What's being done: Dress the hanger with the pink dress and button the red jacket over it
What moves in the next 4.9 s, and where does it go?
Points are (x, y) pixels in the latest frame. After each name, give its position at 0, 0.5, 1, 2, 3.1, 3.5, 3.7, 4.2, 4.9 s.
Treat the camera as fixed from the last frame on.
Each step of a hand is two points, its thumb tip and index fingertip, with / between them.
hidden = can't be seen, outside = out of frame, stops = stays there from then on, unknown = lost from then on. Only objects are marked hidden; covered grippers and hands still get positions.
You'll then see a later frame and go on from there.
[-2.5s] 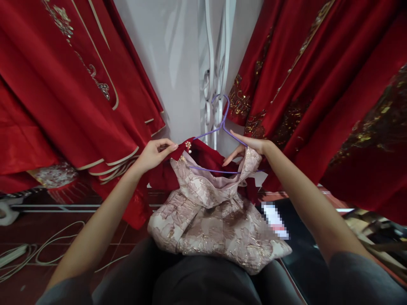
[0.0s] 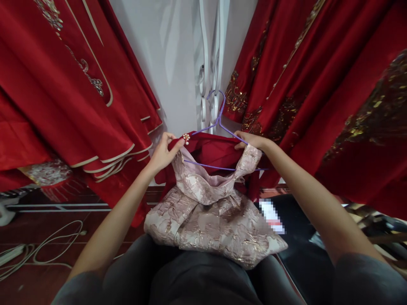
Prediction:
red jacket with gold clasps: (213, 152) (213, 151) (215, 151) (209, 168) stops
left hand: (182, 142)/(175, 141) (183, 141)/(173, 147) (168, 140)/(162, 143) (213, 173)/(213, 170) (210, 176)/(211, 171) (209, 173)/(210, 173) (209, 174)/(210, 174) (210, 174)/(212, 175) (206, 183)/(211, 185)
right hand: (235, 148)/(235, 142) (253, 139)/(250, 138) (290, 141)/(287, 140) (222, 169)/(230, 158) (217, 171)/(215, 166) (217, 169)/(214, 162) (216, 171)/(214, 162) (215, 171)/(211, 161) (232, 178)/(230, 161)

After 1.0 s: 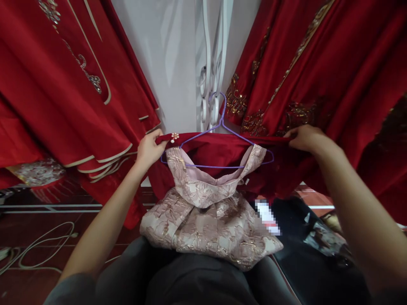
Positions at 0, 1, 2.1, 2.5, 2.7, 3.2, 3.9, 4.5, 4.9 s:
red jacket with gold clasps: (215, 152) (210, 170) stops
left hand: (167, 140)/(162, 143) (212, 175)/(213, 172) (210, 178)/(211, 173) (209, 175)/(210, 175) (209, 176)/(210, 176) (210, 175)/(212, 177) (206, 185)/(211, 187) (200, 184)/(202, 187) (185, 183)/(181, 178)
right hand: (289, 144)/(285, 143) (223, 171)/(230, 161) (217, 173)/(215, 168) (218, 171)/(215, 164) (216, 173)/(214, 164) (215, 173)/(211, 163) (232, 180)/(230, 163) (203, 196)/(208, 187) (205, 194)/(209, 185)

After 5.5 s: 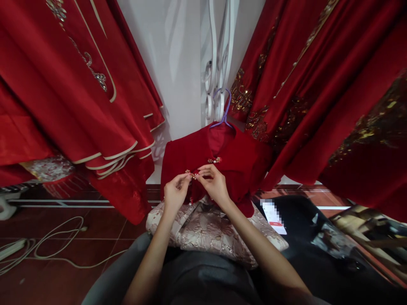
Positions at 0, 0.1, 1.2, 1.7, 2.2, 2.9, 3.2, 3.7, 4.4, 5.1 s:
left hand: (190, 177)/(190, 174) (191, 177)/(190, 174) (185, 196)/(187, 195) (195, 207)/(196, 202) (197, 203)/(196, 200) (191, 198)/(193, 197) (179, 190)/(181, 189) (196, 201)/(195, 201) (195, 198)/(193, 200) (190, 177)/(193, 173)
right hand: (198, 176)/(199, 171) (197, 176)/(198, 172) (212, 189)/(210, 188) (205, 202)/(206, 195) (201, 199)/(200, 196) (200, 198)/(199, 195) (210, 188)/(210, 186) (201, 201)/(201, 197) (201, 201)/(200, 198) (210, 209)/(210, 204)

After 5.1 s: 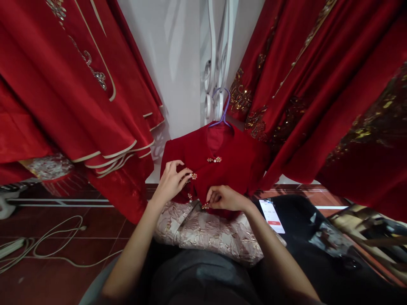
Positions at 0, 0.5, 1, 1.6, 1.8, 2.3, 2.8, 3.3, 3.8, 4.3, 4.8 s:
pink brocade dress: (207, 233) (207, 233) (207, 233) (207, 233) (207, 233) (207, 233) (211, 210) (210, 210) (214, 217) stops
red jacket with gold clasps: (213, 169) (214, 169) (216, 169) (218, 170) (219, 171) (220, 144) (260, 190) stops
left hand: (190, 176)/(192, 172) (199, 170)/(200, 171) (217, 162)/(217, 159) (212, 156)/(218, 148) (194, 151)/(203, 132) (180, 135)/(179, 135) (182, 142)/(184, 140) (166, 151)/(164, 154) (220, 167)/(218, 170) (224, 176)/(221, 179) (222, 178)/(220, 180)
right hand: (209, 208)/(209, 202) (215, 212)/(212, 207) (227, 215)/(221, 212) (222, 160)/(218, 155) (224, 151)/(231, 146) (252, 133)/(258, 140) (258, 146)/(258, 150) (274, 155)/(272, 157) (254, 176)/(252, 181) (277, 160)/(273, 159) (288, 167)/(284, 164)

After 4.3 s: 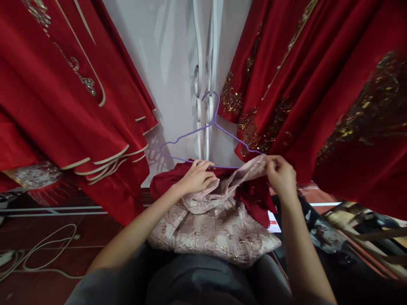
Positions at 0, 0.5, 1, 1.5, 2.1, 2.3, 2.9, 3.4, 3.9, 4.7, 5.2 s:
pink brocade dress: (209, 220) (208, 220) (208, 220) (205, 215) (204, 213) (203, 213) (203, 212) (204, 213) (204, 213) (203, 214) (203, 235)
red jacket with gold clasps: (253, 197) (253, 197) (253, 197) (253, 197) (253, 197) (253, 197) (248, 192) (246, 190) (191, 150) (203, 152) (213, 148)
left hand: (216, 178)/(215, 181) (214, 180)/(213, 182) (220, 182)/(218, 184) (161, 154)/(162, 155) (150, 154)/(153, 155) (164, 146)/(167, 146) unknown
right hand: (267, 160)/(264, 160) (279, 167)/(275, 164) (252, 144)/(248, 144) (247, 145)/(245, 144) (247, 145)/(246, 144) (246, 144)/(245, 144) (241, 143)/(241, 143) (242, 143)/(241, 143) (245, 139)/(243, 147) (231, 140)/(232, 149) (267, 143)/(263, 137)

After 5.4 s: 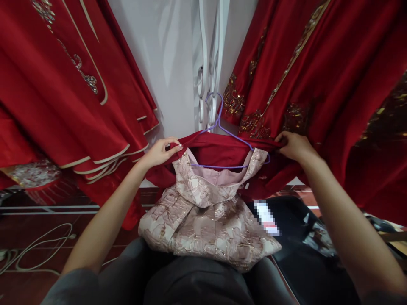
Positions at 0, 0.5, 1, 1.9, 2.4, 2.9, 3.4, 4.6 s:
red jacket with gold clasps: (216, 151) (216, 152) (210, 171) stops
left hand: (184, 147)/(181, 150) (169, 149)/(167, 151) (204, 180)/(203, 184) (207, 179)/(207, 177) (214, 176)/(214, 176) (214, 177)/(214, 179) (217, 179)/(219, 177) (190, 185)/(186, 182)
right hand: (277, 151)/(276, 145) (268, 153)/(267, 153) (214, 165)/(219, 167) (215, 177)/(214, 173) (218, 172)/(218, 166) (218, 175)/(217, 165) (218, 174)/(217, 164) (219, 202)/(218, 192)

